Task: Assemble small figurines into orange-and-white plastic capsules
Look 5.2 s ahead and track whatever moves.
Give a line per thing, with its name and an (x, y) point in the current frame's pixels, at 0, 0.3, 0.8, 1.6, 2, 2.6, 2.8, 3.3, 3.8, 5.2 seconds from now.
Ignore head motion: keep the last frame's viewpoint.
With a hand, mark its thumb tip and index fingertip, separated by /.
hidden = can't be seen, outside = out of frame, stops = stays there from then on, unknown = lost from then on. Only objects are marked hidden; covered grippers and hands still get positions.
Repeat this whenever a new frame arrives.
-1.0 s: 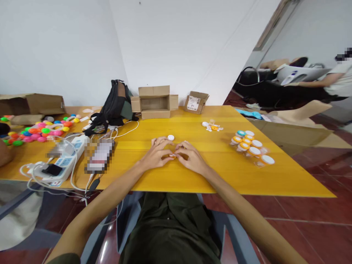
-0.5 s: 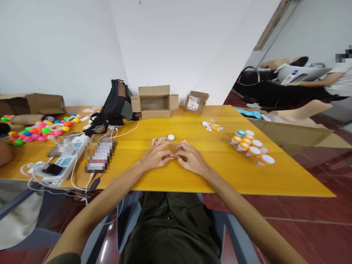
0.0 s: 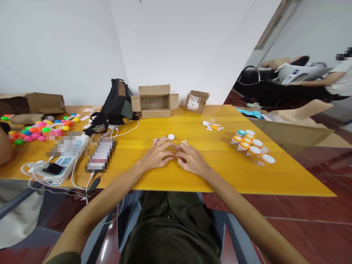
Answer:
orange capsule base: hidden hidden hidden (174, 156) (174, 156) hidden hidden hidden hidden (175, 147)
round white capsule cap: (171, 136) (171, 136) (171, 136) (175, 142) (174, 151) (174, 154) (174, 154) (173, 154) (173, 154) (177, 147)
left hand: (173, 157)/(174, 158) (173, 158)/(174, 158) (173, 156)/(173, 156) (162, 150)/(167, 140) (165, 156)/(172, 143) (168, 159)/(174, 146) (168, 159)/(174, 147) (171, 160)/(175, 151) (172, 159)/(175, 151) (177, 153)/(177, 146)
right hand: (178, 155)/(172, 159) (179, 156)/(172, 159) (179, 156)/(172, 158) (175, 144)/(174, 145) (173, 154)/(173, 152) (173, 157)/(172, 156) (172, 157)/(171, 156) (173, 156)/(171, 158) (173, 156)/(170, 158) (177, 151)/(174, 145)

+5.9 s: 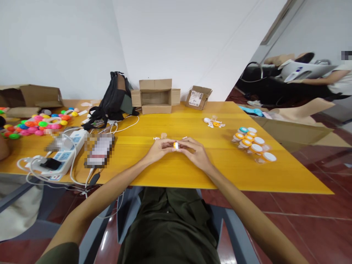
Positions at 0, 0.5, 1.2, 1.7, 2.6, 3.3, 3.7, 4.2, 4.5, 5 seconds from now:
small white figurine piece: (185, 138) (185, 138) (185, 138) (185, 138) (178, 136) (176, 136) (175, 140) hidden hidden hidden
left hand: (177, 150)/(178, 144) (176, 152)/(178, 146) (172, 153)/(174, 145) (153, 142)/(158, 141) (158, 142)/(160, 143) (162, 135)/(158, 135) (161, 138)/(160, 139) (153, 142)/(157, 142) (156, 139)/(155, 140) (157, 131)/(156, 132)
right hand: (177, 148)/(173, 144) (176, 148)/(173, 148) (172, 150)/(169, 148) (187, 138)/(183, 133) (174, 138)/(173, 138) (173, 138)/(171, 136) (172, 140)/(170, 141) (172, 139)/(170, 138) (166, 150)/(166, 147) (160, 147)/(160, 147)

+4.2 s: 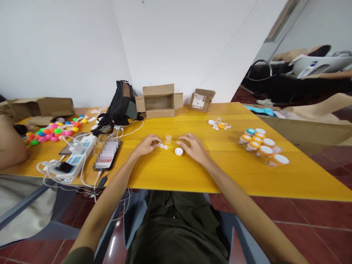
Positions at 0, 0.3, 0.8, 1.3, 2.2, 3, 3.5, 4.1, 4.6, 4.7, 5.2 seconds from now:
small white figurine piece: (161, 144) (161, 141) (161, 135) (162, 137) (169, 139) (170, 141) stops
left hand: (157, 145)/(161, 145) (160, 142)/(160, 143) (161, 134)/(160, 136) (166, 138)/(164, 138) (172, 140)/(170, 143) (173, 139)/(170, 146) (178, 144)/(172, 147) (178, 145)/(172, 147) stops
right hand: (177, 142)/(175, 141) (171, 153)/(171, 150) (165, 150)/(164, 150) (170, 143)/(167, 147) (171, 139)/(172, 140) (171, 139)/(172, 141) (173, 138)/(174, 140) (173, 141)/(173, 144) (172, 140)/(175, 143) (172, 140)/(174, 143) (171, 142)/(174, 143)

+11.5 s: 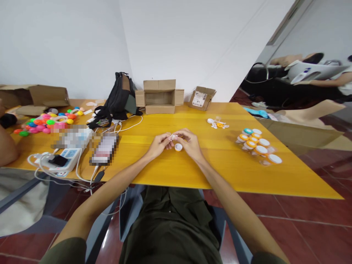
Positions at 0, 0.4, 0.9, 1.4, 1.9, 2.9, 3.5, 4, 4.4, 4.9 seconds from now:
small white figurine piece: (175, 136) (175, 136) (174, 137) (175, 136) (175, 136) (175, 138) (175, 138) (182, 135) (180, 142) (178, 144)
small white figurine piece: (172, 137) (173, 138) (173, 138) (173, 138) (173, 137) (174, 138) (174, 138) (182, 134) (180, 142) (177, 144)
left hand: (175, 136)/(173, 143) (178, 140)/(175, 143) (178, 141)/(175, 143) (177, 141)/(175, 143) (176, 140)/(175, 143) (175, 140)/(176, 142) (174, 140)/(176, 137) (177, 147)/(176, 138) (178, 153)/(179, 139) (179, 150)/(178, 140)
right hand: (172, 136)/(171, 138) (172, 135)/(172, 136) (173, 136)/(173, 136) (172, 136)/(172, 136) (172, 137)/(172, 134) (172, 137)/(172, 140) (172, 139)/(170, 140) (179, 134)/(178, 134) (175, 141)/(176, 144) (174, 144)/(173, 146)

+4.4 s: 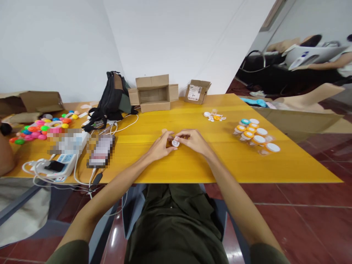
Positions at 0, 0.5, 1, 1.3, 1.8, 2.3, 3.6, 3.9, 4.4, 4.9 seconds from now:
round white capsule cap: (175, 143) (175, 144) (175, 144) (175, 144) (174, 144) (172, 138) (174, 139) (173, 135) stops
small white figurine piece: (177, 139) (174, 141) (174, 142) (174, 142) (173, 141) (167, 136) (169, 138) (168, 135) stops
small white figurine piece: (176, 139) (174, 141) (173, 142) (173, 142) (173, 141) (167, 136) (168, 138) (168, 135) stops
left hand: (176, 149)/(176, 135) (176, 147)/(175, 136) (176, 147)/(175, 137) (175, 147)/(175, 137) (175, 147)/(176, 138) (173, 142)/(170, 135) stops

